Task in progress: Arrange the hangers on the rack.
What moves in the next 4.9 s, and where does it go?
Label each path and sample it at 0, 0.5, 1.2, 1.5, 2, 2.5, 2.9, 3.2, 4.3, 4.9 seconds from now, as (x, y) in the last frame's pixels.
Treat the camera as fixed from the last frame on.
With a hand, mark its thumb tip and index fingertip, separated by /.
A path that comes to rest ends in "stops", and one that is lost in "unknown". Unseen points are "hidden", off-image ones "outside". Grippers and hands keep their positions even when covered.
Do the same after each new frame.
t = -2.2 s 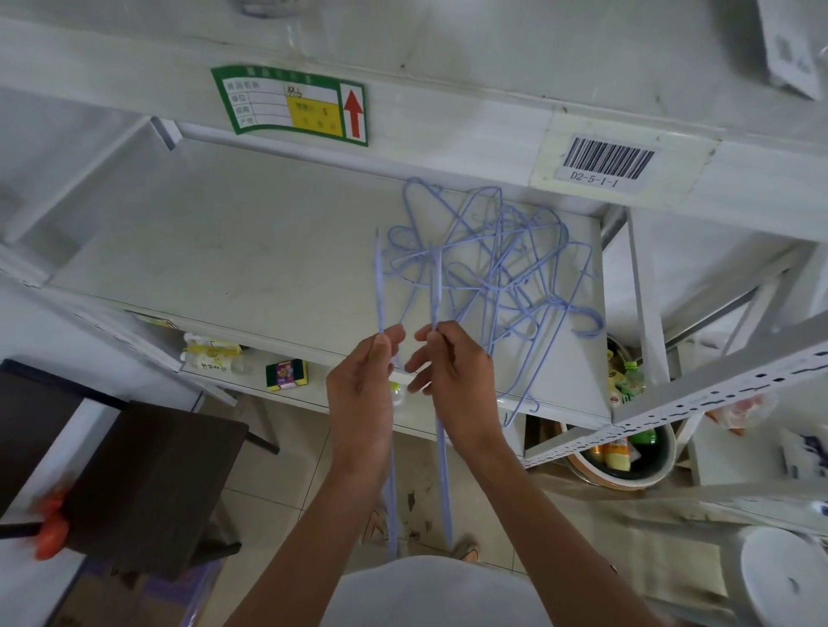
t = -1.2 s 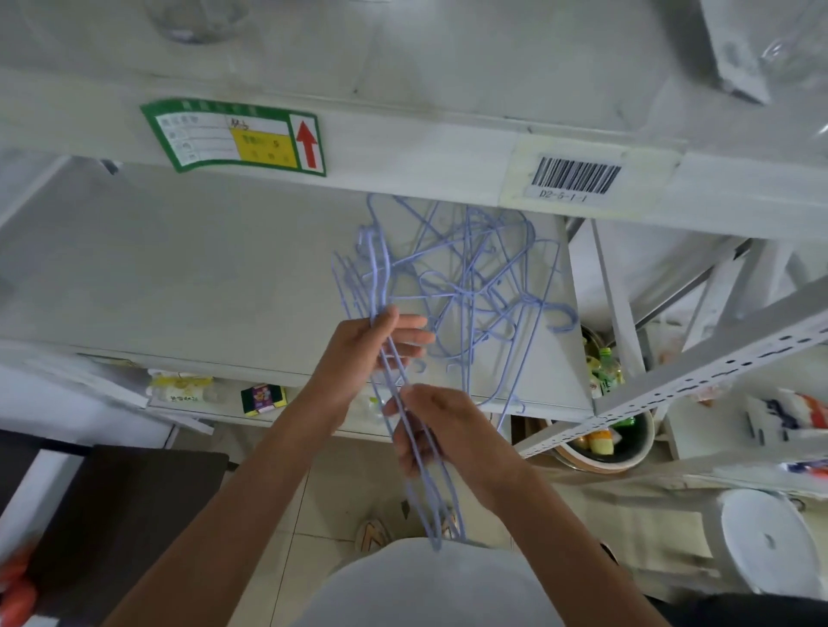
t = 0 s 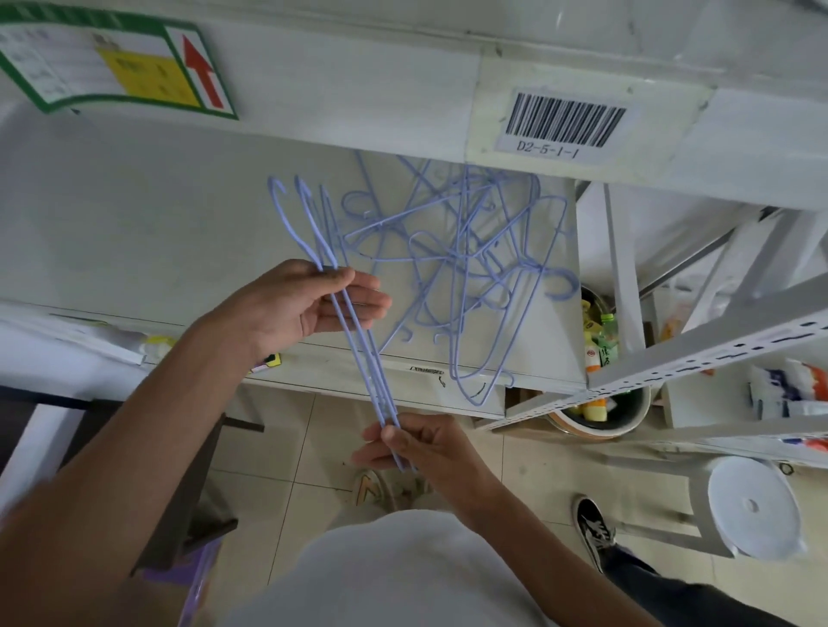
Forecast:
bunch of blue hangers: (353, 323) (336, 360) (307, 415) (319, 445) (327, 436) (266, 511) (226, 514) (258, 540) (320, 444) (352, 422)
blue plastic hanger: (502, 295) (502, 295) (499, 296) (497, 301) (507, 335) (480, 414) (413, 473) (287, 591) hidden hidden
blue plastic hanger: hidden hidden hidden hidden hidden hidden hidden hidden (473, 288) (480, 271)
left hand: (353, 276)/(374, 290) (335, 291)/(346, 307) (293, 365)/(329, 369) (298, 398)/(336, 392) (302, 374)/(339, 371) (270, 430)/(299, 440) (232, 447)/(263, 456) (268, 467)/(293, 468) (331, 371)/(355, 376) (352, 376)/(377, 378)
right hand: (386, 425)/(367, 430) (357, 448)/(348, 461) (497, 251)/(480, 238) (491, 245)/(485, 243) (523, 303)/(527, 307) (481, 383)/(488, 385) (404, 427)/(411, 428) (279, 487)/(291, 489) (318, 537)/(300, 552) (517, 274)/(511, 291)

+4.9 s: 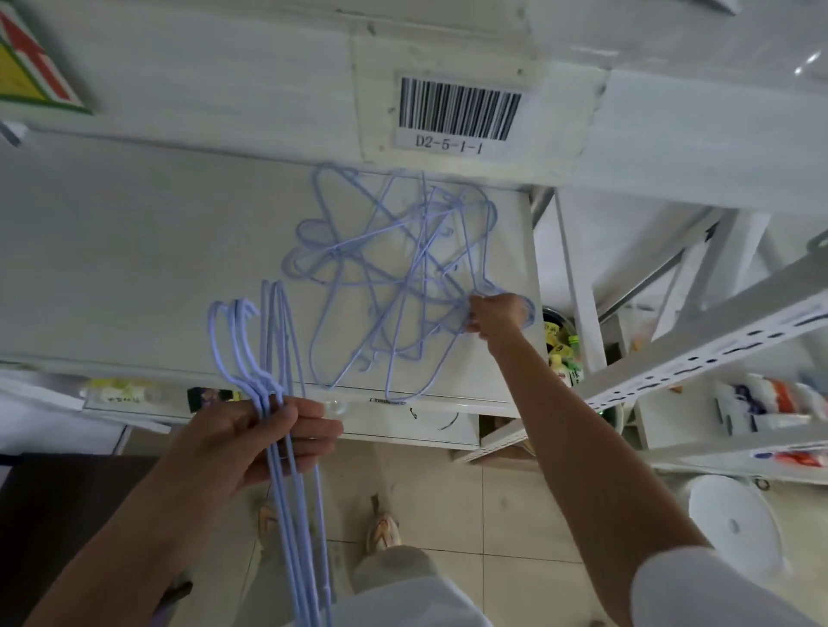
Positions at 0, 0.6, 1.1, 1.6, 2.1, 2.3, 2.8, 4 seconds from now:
bunch of blue hangers: (287, 465) (256, 472) outside (252, 484) (229, 487) (241, 476) (260, 487) (197, 501)
blue plastic hanger: (437, 295) (413, 301) (334, 417) (268, 460) hidden hidden hidden hidden
left hand: (288, 412)/(319, 413) (248, 411)/(282, 404) outside/(30, 366) (243, 418)/(264, 393) (250, 387)/(272, 381) (238, 374)/(270, 358) (245, 413)/(279, 407) (185, 465)/(222, 441)
right hand: (476, 297)/(472, 315) (454, 289)/(442, 299) (370, 358)/(370, 365) (239, 399)/(223, 388) (249, 537)/(268, 522) (239, 567)/(223, 593) (387, 441)/(367, 453) (423, 277)/(427, 276)

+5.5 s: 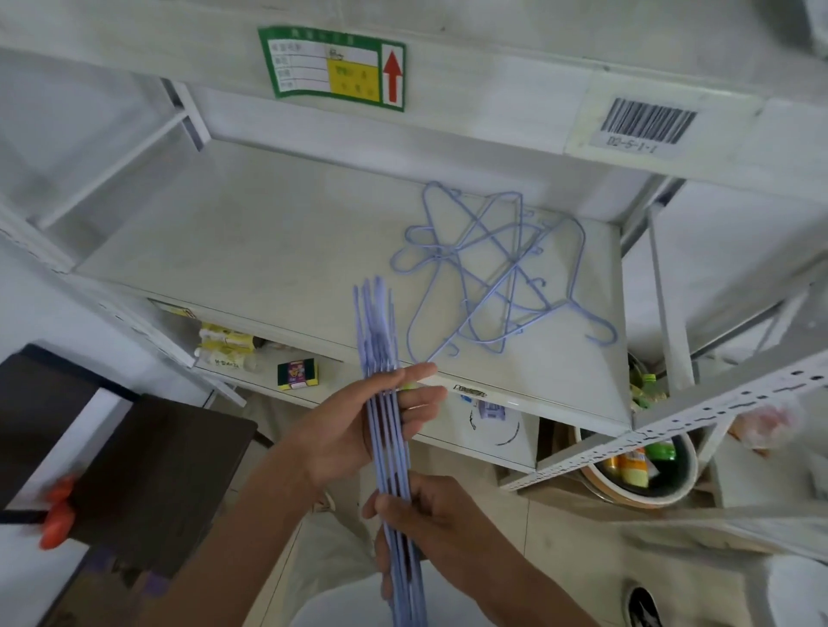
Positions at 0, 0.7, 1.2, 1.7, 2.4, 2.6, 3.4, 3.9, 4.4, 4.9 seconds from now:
bunch of blue hangers: (389, 446) (376, 393) (356, 404) (329, 406) (258, 377) (272, 378) (378, 409) (392, 423) (372, 391) (330, 383)
blue plastic hanger: (541, 287) (541, 287) (541, 287) (540, 288) (508, 312) (442, 384) hidden hidden hidden hidden
left hand: (405, 368)/(433, 365) (394, 317)/(432, 314) (377, 370)/(416, 373) (355, 375)/(371, 375) (291, 284)/(326, 293) (309, 306)/(341, 308) (383, 330)/(408, 322) (405, 336)/(443, 338) (386, 333)/(420, 338) (350, 338)/(383, 340)
right hand: (374, 490)/(369, 508) (394, 511)/(367, 523) (551, 315)/(542, 327) (569, 298)/(558, 314) (514, 303)/(523, 306) (449, 325)/(452, 324) (391, 407)/(394, 406) (379, 503)/(379, 543) (474, 380)/(457, 373) (462, 269)/(469, 270)

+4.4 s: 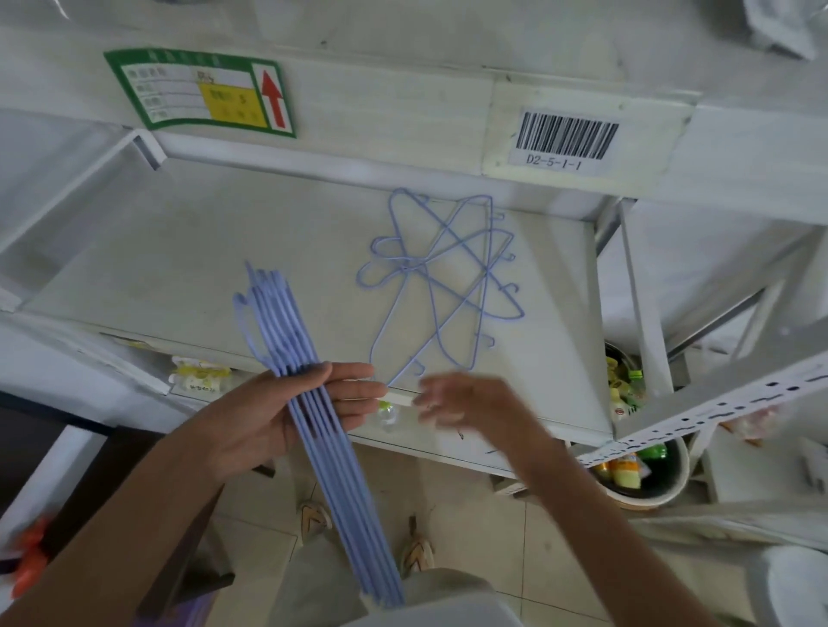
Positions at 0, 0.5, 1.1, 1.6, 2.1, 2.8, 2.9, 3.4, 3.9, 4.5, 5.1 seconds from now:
bunch of blue hangers: (320, 433) (273, 427) (295, 431) (335, 437) (266, 426) (195, 383) (192, 375) (267, 376) (293, 381) (246, 405) (309, 447)
blue plastic hanger: (461, 278) (458, 276) (437, 329) hidden hidden hidden hidden hidden hidden hidden hidden
blue plastic hanger: (432, 300) (432, 300) (432, 300) (432, 300) (432, 300) (426, 304) (432, 306) (356, 333) hidden hidden hidden
blue plastic hanger: (442, 256) (442, 256) (442, 256) (442, 256) (442, 256) (442, 256) (442, 256) (442, 256) (442, 256) (441, 293) hidden
left hand: (332, 367)/(372, 368) (294, 375)/(333, 373) (314, 353)/(350, 347) (352, 367)/(383, 361) (274, 357)/(309, 341) (204, 317)/(242, 304) (208, 306)/(242, 292) (291, 313)/(329, 312) (310, 336)/(335, 325) (250, 339)/(276, 317) (320, 391)/(341, 375)
right hand: (437, 406)/(422, 397) (429, 281)/(437, 281) (428, 309)/(434, 323) (337, 436)/(349, 451) (283, 504)/(271, 517) (396, 288)/(402, 290) (404, 286)/(410, 290) (349, 293)/(356, 309) (380, 292)/(394, 308) (413, 309)/(422, 303) (323, 409)/(317, 396)

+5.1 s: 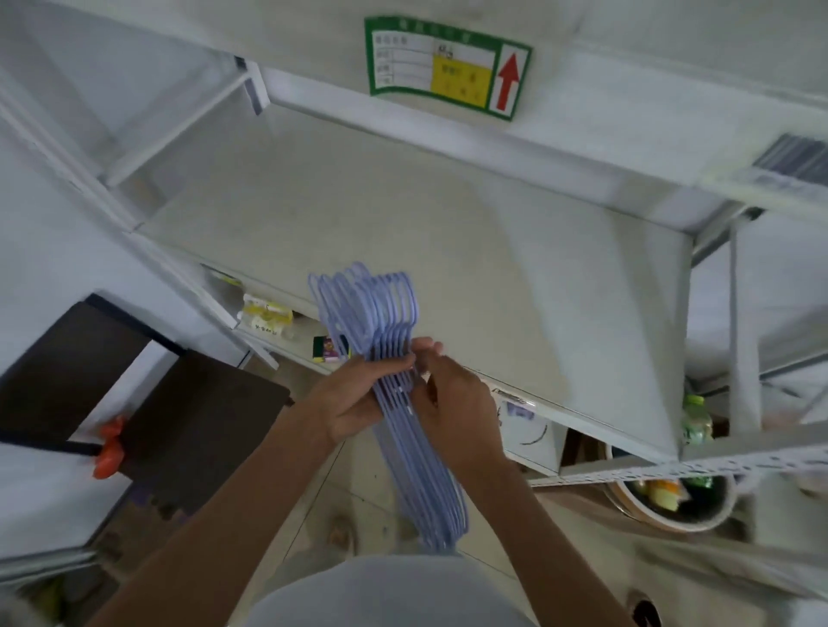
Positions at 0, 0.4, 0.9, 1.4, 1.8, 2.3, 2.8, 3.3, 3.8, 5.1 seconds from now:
bunch of blue hangers: (399, 407) (378, 436) (387, 471) (500, 437) (546, 309) (523, 285) (515, 283) (492, 288) (523, 287) (540, 274)
left hand: (416, 358)/(432, 347) (405, 385)/(430, 369) (440, 421)/(462, 430) (544, 395)/(559, 399) (581, 275)/(593, 277) (548, 264)/(558, 259) (535, 262)/(548, 255) (419, 288)/(420, 264) (493, 291)/(496, 260) (516, 239)/(518, 233)
right hand: (418, 375)/(412, 362) (359, 457)/(367, 450) (343, 568)/(328, 591) (469, 546)/(444, 549) (521, 400)/(497, 405) (551, 372)/(533, 378) (516, 317)/(504, 331) (497, 324)/(495, 340) (549, 330)/(556, 345) (587, 298)/(602, 278)

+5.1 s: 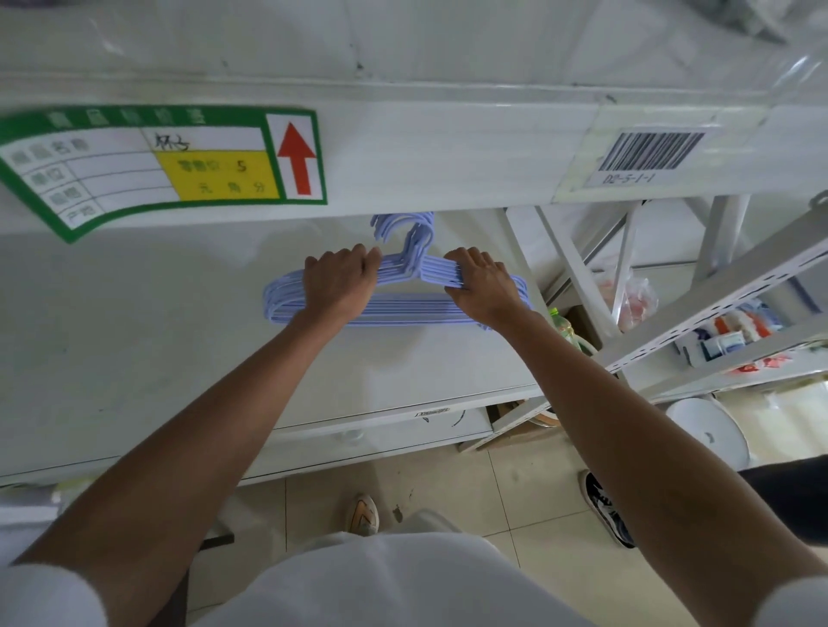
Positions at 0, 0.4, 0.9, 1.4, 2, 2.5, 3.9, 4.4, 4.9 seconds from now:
bunch of blue hangers: (401, 284) (403, 284) (403, 283) (401, 310) (446, 604) outside outside outside outside
left hand: (362, 262)/(360, 253) (368, 258)/(356, 265) (367, 280)/(347, 279) (336, 323)/(300, 333) outside outside outside outside outside
right hand: (452, 287)/(454, 262) (433, 289)/(451, 253) (438, 284)/(467, 279) (439, 291)/(467, 292) (464, 549)/(493, 515) (332, 617)/(352, 607) unknown

